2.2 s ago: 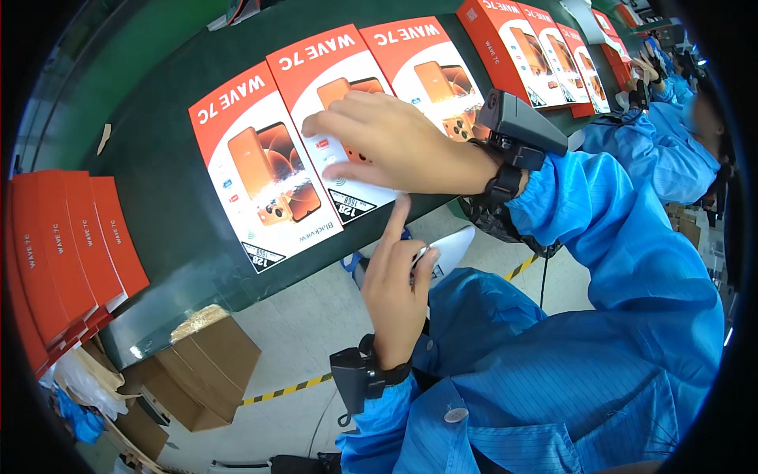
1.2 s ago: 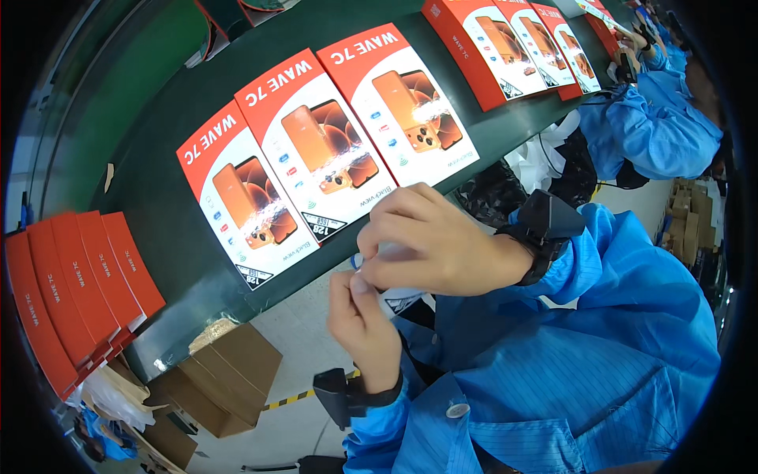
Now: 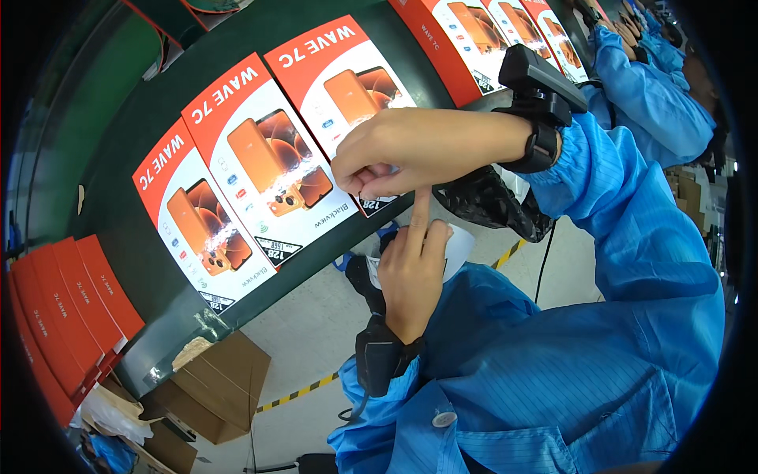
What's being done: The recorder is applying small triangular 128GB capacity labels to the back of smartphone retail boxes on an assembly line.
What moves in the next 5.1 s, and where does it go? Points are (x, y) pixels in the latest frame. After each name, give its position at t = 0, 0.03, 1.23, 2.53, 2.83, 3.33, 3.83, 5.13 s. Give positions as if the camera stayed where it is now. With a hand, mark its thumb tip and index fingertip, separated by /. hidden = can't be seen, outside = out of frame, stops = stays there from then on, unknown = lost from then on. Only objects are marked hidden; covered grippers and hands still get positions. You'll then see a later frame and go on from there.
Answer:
white sheet of triangular labels: (452, 246) (453, 247) (460, 251) (239, 315) (247, 274) (221, 295) (141, 364) hidden
row of three red-and-white phone boxes: (270, 158) (270, 158) (270, 158) (251, 194) (262, 159) (345, 96) (445, 46) (445, 46)
stack of red phone boxes: (73, 314) (73, 314) (73, 314) (73, 314) (73, 314) (73, 314) (73, 314) (201, 253)
row of three red-and-white phone boxes: hidden hidden hidden (48, 351) (48, 351) (48, 351) (48, 351) (85, 240)
black triangular 128GB label: (373, 204) (373, 204) (378, 192) (707, 324) stops
left hand: (438, 232)/(432, 239) (438, 232)/(431, 239) (444, 229)/(435, 237) (190, 273)/(204, 272) (210, 247)/(214, 231) (170, 284)/(180, 257) (107, 394)/(106, 379) (83, 289)/(76, 229)
right hand: (368, 197)/(368, 189) (368, 197)/(368, 189) (366, 181)/(353, 148) (335, 190)/(341, 135) (312, 248)/(292, 224) (272, 223)/(270, 204) (173, 273)/(157, 259) (286, 158)/(276, 148)

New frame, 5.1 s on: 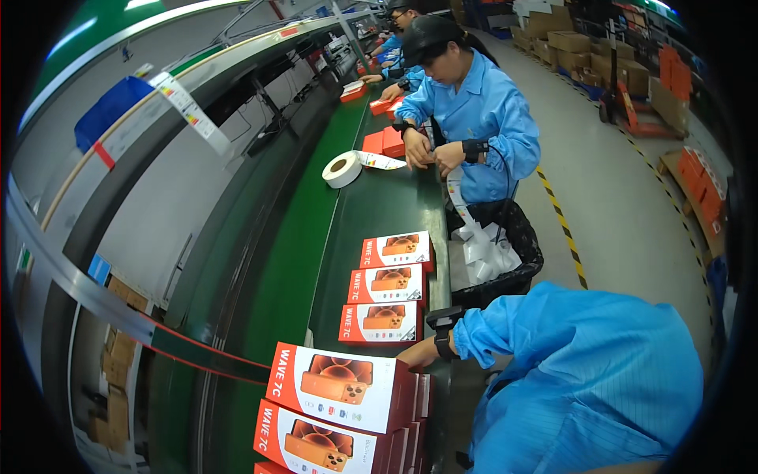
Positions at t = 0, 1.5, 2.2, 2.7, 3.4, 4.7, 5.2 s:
stack of red phone boxes: (379, 427) (373, 427) (375, 439) outside stops
row of three red-and-white phone boxes: (317, 441) (305, 435) (318, 463) (304, 446) stops
left hand: (325, 456)/(305, 453) (335, 454)/(303, 449) outside outside outside outside outside
right hand: (383, 375)/(379, 380) (301, 371)/(290, 384) outside outside outside outside outside

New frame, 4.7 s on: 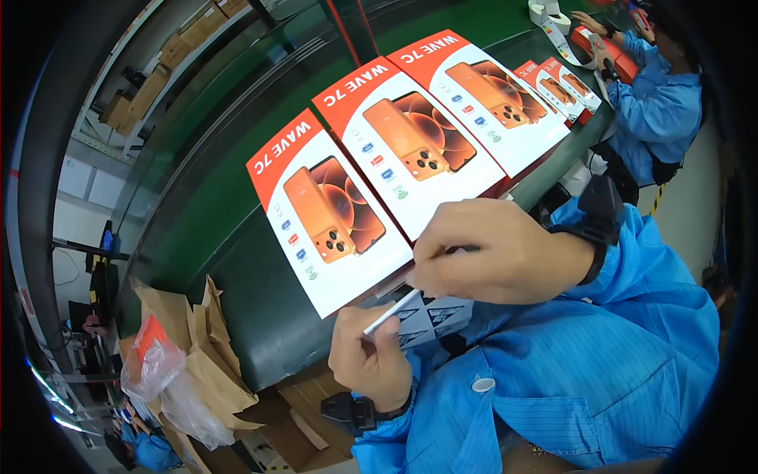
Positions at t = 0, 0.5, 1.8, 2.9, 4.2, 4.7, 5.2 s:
white sheet of triangular labels: (426, 318) (448, 291) (455, 286) (521, 257) (510, 248) (509, 261) (488, 265)
black triangular 128GB label: hidden (329, 305) (345, 300) (323, 300) stops
left hand: (395, 315)/(383, 316) (440, 302)/(429, 303) (448, 307)/(428, 302) (510, 256)/(475, 271) (499, 248)/(469, 262) (488, 254)/(463, 271) (469, 295)/(424, 278)
right hand: (439, 307)/(443, 284) (313, 298)/(319, 283) (333, 278)/(314, 240) (405, 205)/(404, 197) (411, 208)/(405, 201) (398, 202)/(392, 157) (503, 257)/(461, 216)

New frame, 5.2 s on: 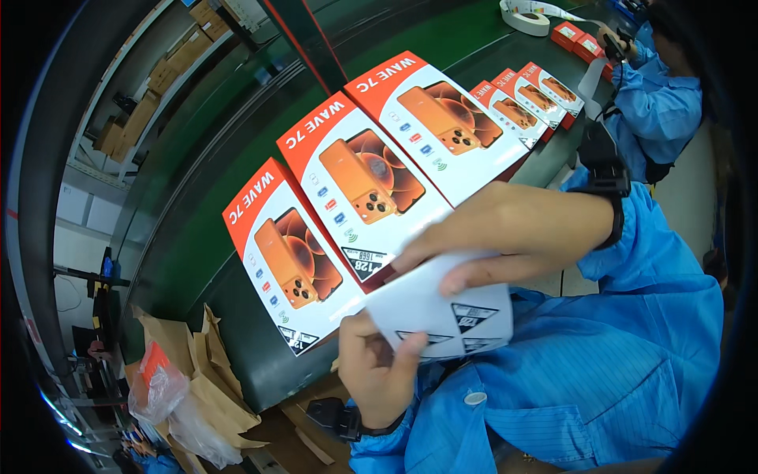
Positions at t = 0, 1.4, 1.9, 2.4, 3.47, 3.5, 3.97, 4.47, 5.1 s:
white sheet of triangular labels: (444, 308) (450, 292) (456, 269) (545, 236) (527, 213) (524, 216) (507, 297) (357, 385) (559, 169)
row of three red-and-white phone boxes: (361, 184) (361, 184) (361, 184) (361, 184) (361, 184) (361, 184) (361, 184) (379, 176) (561, 100)
black triangular 128GB label: hidden hidden hidden (448, 222) (440, 238) (439, 238) (439, 223) stops
left hand: (425, 336)/(386, 318) (450, 295)/(424, 288) (446, 280)/(421, 282) (545, 252)/(512, 248) (523, 229)/(503, 232) (523, 230)/(503, 231) (446, 369)/(426, 316) (269, 318)/(284, 326) (535, 115)/(536, 121)
right hand: (457, 302)/(417, 261) (482, 278)/(469, 260) (480, 244)/(475, 241) (462, 175)/(457, 166) (458, 199)/(444, 182) (461, 203)/(443, 184) (433, 110)/(424, 77) (504, 103)/(472, 85) (602, 101)/(586, 99)

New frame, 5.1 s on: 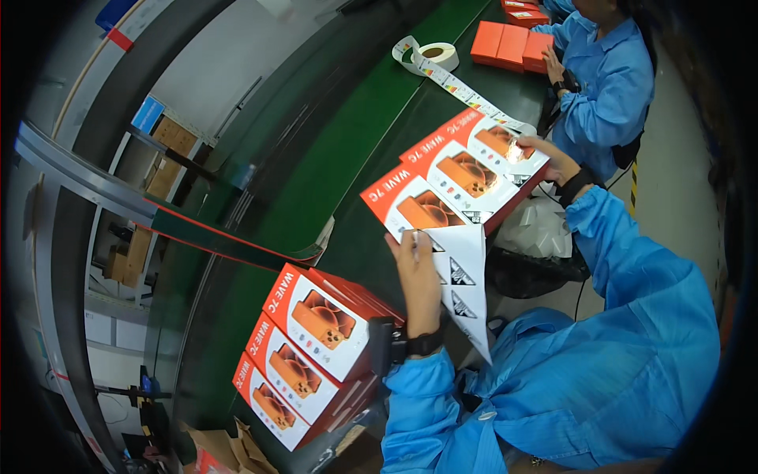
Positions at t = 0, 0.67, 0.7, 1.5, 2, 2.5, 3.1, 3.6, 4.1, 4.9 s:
white sheet of triangular labels: (462, 278) (469, 289) (463, 301) (359, 436) (354, 424) (354, 432) (365, 431) (349, 455) (330, 460) (327, 444)
row of three red-and-white phone boxes: (464, 175) (433, 204) stops
left hand: (419, 234)/(427, 234) (421, 280)/(423, 278) (418, 294)/(421, 293) (317, 446)/(339, 443) (358, 435)/(352, 437) (352, 445)/(352, 440) (362, 438)/(356, 439) (321, 460)/(333, 459) (315, 461)/(317, 457) (312, 457)/(317, 451)
right hand: (519, 140)/(504, 143) (469, 220)/(451, 200) (464, 265)/(443, 246) (294, 450)/(298, 443) (287, 441)/(286, 436) (289, 441)/(289, 436) (297, 441)/(290, 436) (298, 448)/(278, 431) (342, 460)/(300, 443) (335, 453)/(327, 441)

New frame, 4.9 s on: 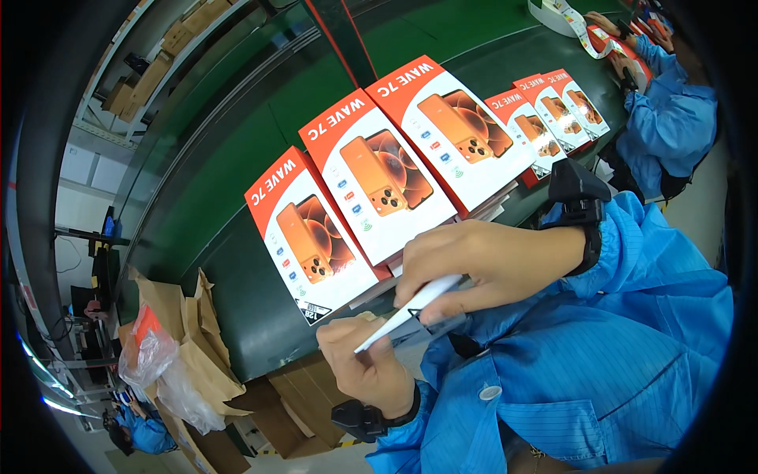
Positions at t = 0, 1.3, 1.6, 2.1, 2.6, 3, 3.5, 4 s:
white sheet of triangular labels: (415, 310) (470, 254) (469, 254) (470, 264) (460, 313) (475, 283) (534, 235) (532, 233)
black triangular 128GB label: hidden hidden hidden hidden hidden (485, 224) (466, 200) (462, 202)
left hand: (385, 333)/(372, 326) (470, 276)/(453, 273) (470, 270)/(450, 277) (467, 272)/(449, 273) (400, 296)/(408, 281) (409, 284)/(420, 281) (516, 234)/(506, 242) (519, 230)/(502, 237)
right hand: (433, 328)/(416, 306) (375, 245)/(376, 238) (373, 249)/(372, 242) (379, 256)/(355, 229) (426, 295)/(417, 276) (500, 222)/(485, 214) (461, 190)/(462, 186) (459, 192)/(453, 185)

